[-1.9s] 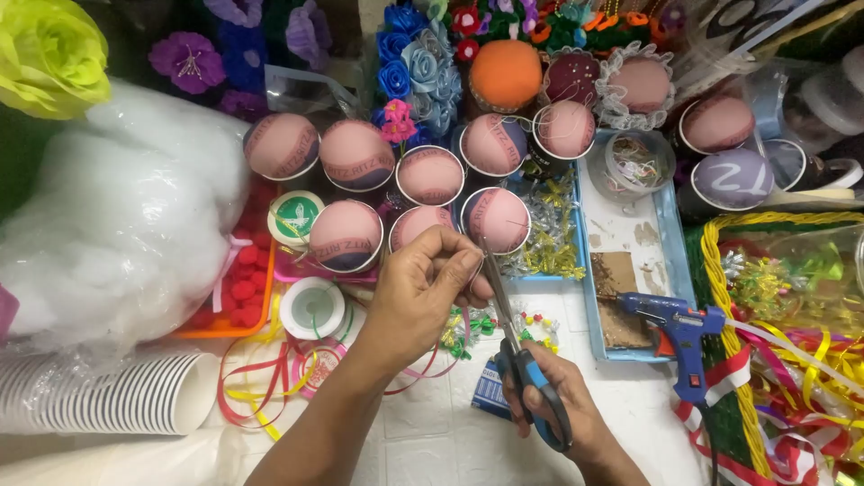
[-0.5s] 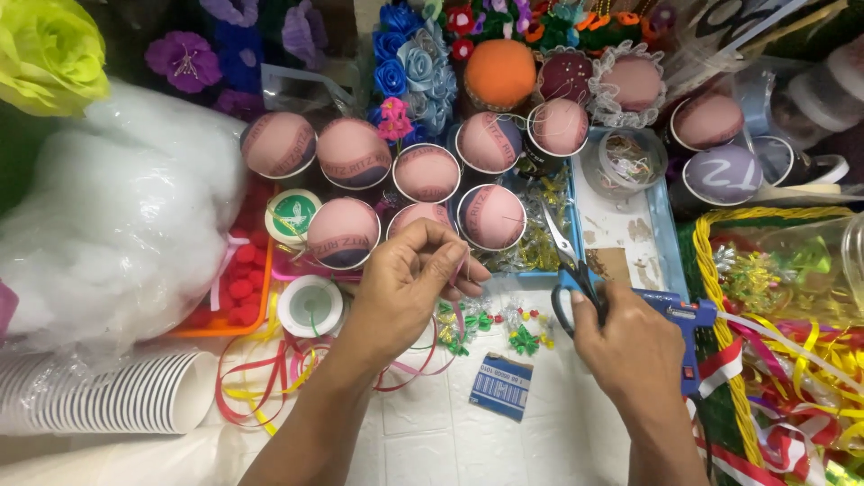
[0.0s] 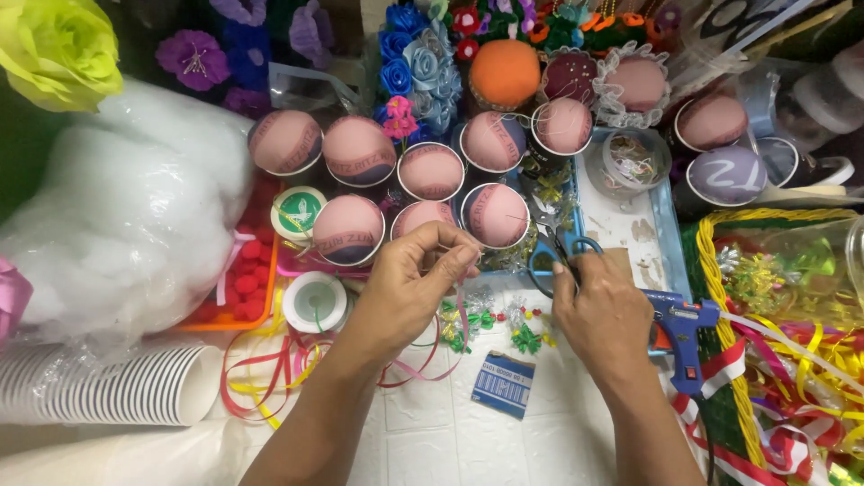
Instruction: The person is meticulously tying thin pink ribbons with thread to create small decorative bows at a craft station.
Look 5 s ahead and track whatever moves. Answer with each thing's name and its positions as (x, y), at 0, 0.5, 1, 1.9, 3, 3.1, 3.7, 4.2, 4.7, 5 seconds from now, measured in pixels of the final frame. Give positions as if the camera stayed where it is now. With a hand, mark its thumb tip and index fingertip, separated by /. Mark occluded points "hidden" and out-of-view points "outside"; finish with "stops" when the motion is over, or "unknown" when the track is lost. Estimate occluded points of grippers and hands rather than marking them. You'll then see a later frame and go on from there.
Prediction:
thin pink ribbon: (462, 300) (472, 303) (458, 303) (285, 254) (453, 313) (456, 292) (469, 263) (387, 296) (384, 301) (382, 290)
needle with pale thread: (475, 247) (489, 264) (477, 262) (589, 293) (561, 165) (558, 121) hidden hidden hidden hidden
pink pincushion in a dark paper cup: (495, 215) (495, 215) (495, 215) (495, 215) (502, 240) (497, 228) (501, 262) (484, 262) (495, 222) (493, 207)
left hand: (473, 247)/(477, 251) (484, 260)/(486, 261) (466, 253)/(468, 250) (214, 190)/(236, 193) (473, 251)/(478, 265) (459, 233)/(466, 241) (463, 234)/(472, 239) (357, 244)/(368, 249) (359, 248)/(370, 251) (363, 239)/(370, 244)
right hand: (558, 269)/(571, 269) (497, 292)/(483, 245) (476, 282)/(471, 246) (630, 304)/(615, 313) (599, 111)/(591, 134) (603, 64)/(598, 88) (652, 72)/(639, 97) (468, 300)/(508, 223) (500, 225)/(516, 201) (506, 184)/(521, 170)

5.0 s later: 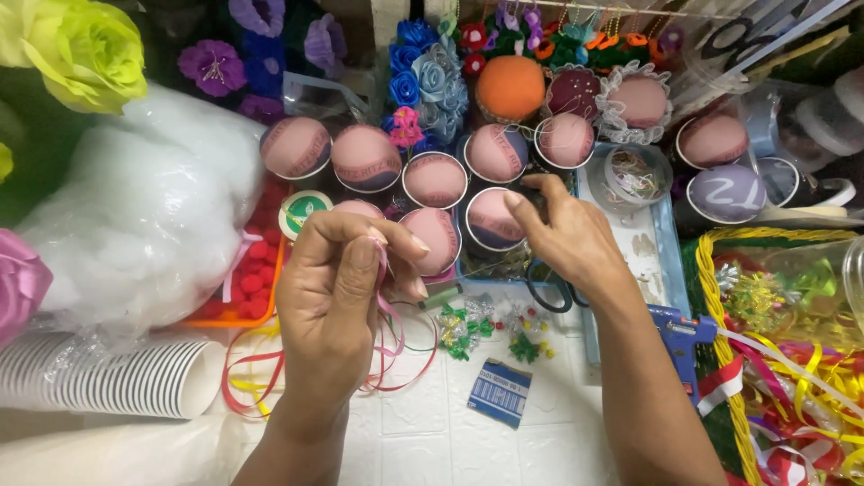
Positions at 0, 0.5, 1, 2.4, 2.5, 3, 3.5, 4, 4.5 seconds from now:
thin pink ribbon: (383, 294) (412, 290) (434, 287) (463, 285) (461, 286) (451, 287) (461, 260) (441, 314) (459, 283)
needle with pale thread: hidden hidden (454, 270) (501, 263) (496, 262) (483, 260) (515, 248) (471, 264) (483, 261)
left hand: (368, 245)/(374, 250) (465, 255)/(468, 269) (431, 238)/(437, 251) (458, 246)/(473, 256) (452, 243)/(469, 256) (456, 243)/(474, 251) (457, 246)/(471, 251) (459, 261)/(457, 268) (460, 262)/(458, 286)
right hand: (509, 197)/(525, 184) (536, 231)/(462, 210) (483, 261)/(445, 246) (706, 291)/(565, 273) (682, 273)/(552, 264) (495, 258)/(496, 265) (541, 243)/(525, 251) (493, 286)/(478, 296) (506, 266)/(493, 273)

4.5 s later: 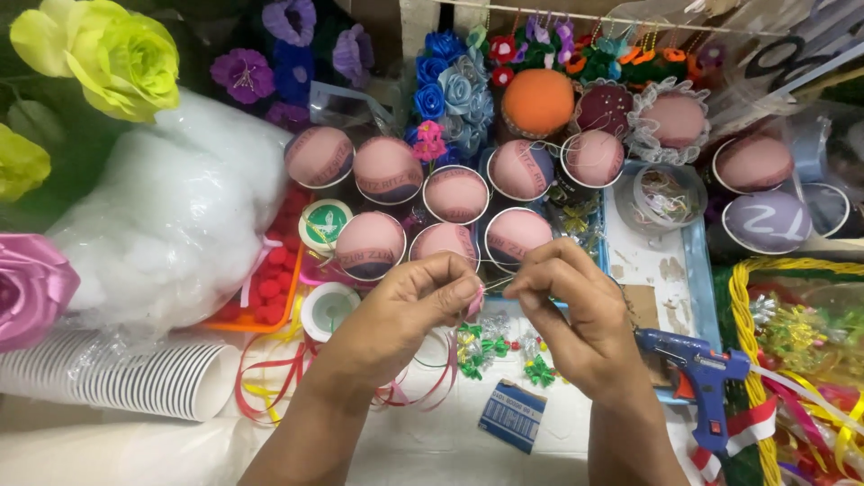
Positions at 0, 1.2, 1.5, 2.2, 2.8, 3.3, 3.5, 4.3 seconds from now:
left hand: (475, 284)/(472, 308) (474, 283)/(467, 310) (476, 285)/(468, 309) (476, 282)/(473, 305) (478, 279)/(474, 301) (472, 275)/(471, 295) (475, 278)/(471, 296) (479, 267)/(485, 276)
right hand: (523, 290)/(510, 297) (516, 287)/(501, 292) (513, 286)/(498, 294) (517, 290)/(503, 295) (514, 292)/(499, 290) (504, 290)/(498, 295) (505, 292)/(500, 293) (510, 286)/(505, 264)

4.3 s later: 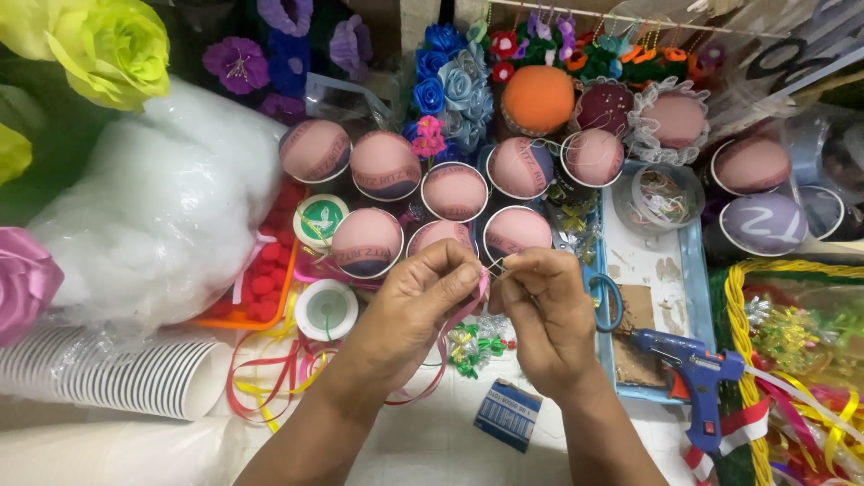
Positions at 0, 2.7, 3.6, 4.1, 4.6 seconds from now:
thin pink ribbon: (479, 294) (422, 311) (474, 339) (483, 329) (500, 297)
left hand: (480, 264)/(485, 273) (419, 264)/(419, 280) (488, 304)/(477, 322) (490, 294)/(490, 326) (503, 318)/(504, 307)
right hand: (511, 284)/(506, 262) outside/(849, 342) (495, 308)/(496, 317) (497, 299)/(500, 311) (508, 287)/(498, 291)

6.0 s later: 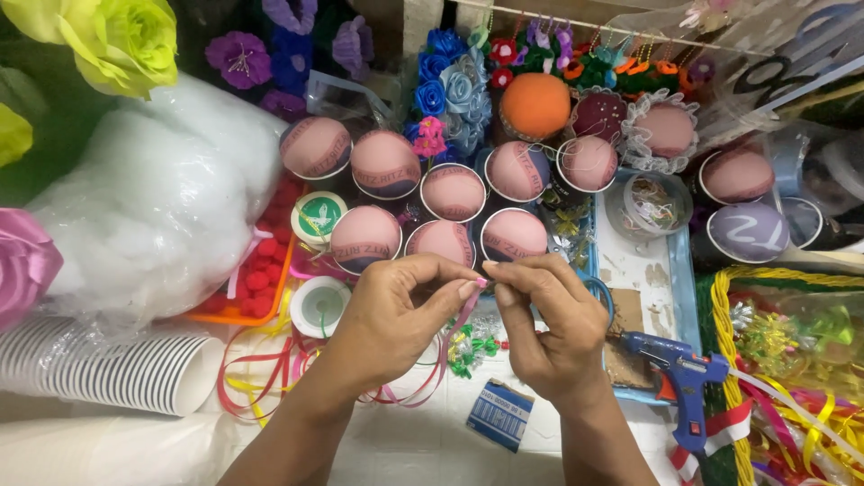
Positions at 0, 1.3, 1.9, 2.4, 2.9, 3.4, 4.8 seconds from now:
thin pink ribbon: (468, 305) (484, 281) (487, 285) (491, 288) (482, 281) (484, 283) (479, 278)
left hand: (472, 286)/(484, 285) (478, 289)/(489, 285) (477, 286)/(488, 286) (487, 296)/(490, 291) (471, 285)/(481, 291) stops
right hand: (507, 276)/(483, 270) (499, 284)/(495, 293) (512, 285)/(499, 269) (508, 284)/(508, 284) (496, 283)/(491, 290) (511, 288)/(498, 268) (502, 288)/(488, 278)

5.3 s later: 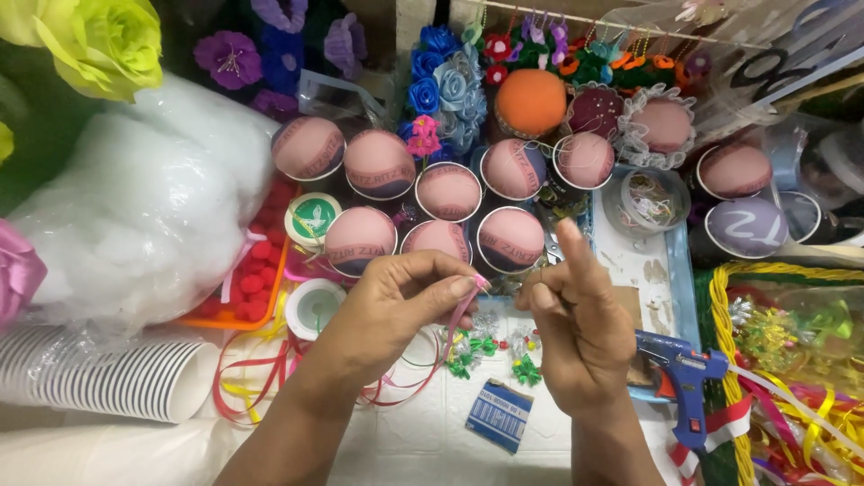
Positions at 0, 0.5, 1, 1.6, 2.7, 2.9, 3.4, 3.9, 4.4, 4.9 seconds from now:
needle with pale thread: (510, 285) (498, 295) (497, 292) (495, 293) (489, 285) stops
right hand: (538, 293)/(569, 232) (508, 301)/(511, 303) (509, 298)/(508, 310) (505, 298)/(503, 310) (493, 292)/(504, 311) (497, 293)/(496, 311) (515, 292)/(502, 292) (501, 298)/(493, 301) stops

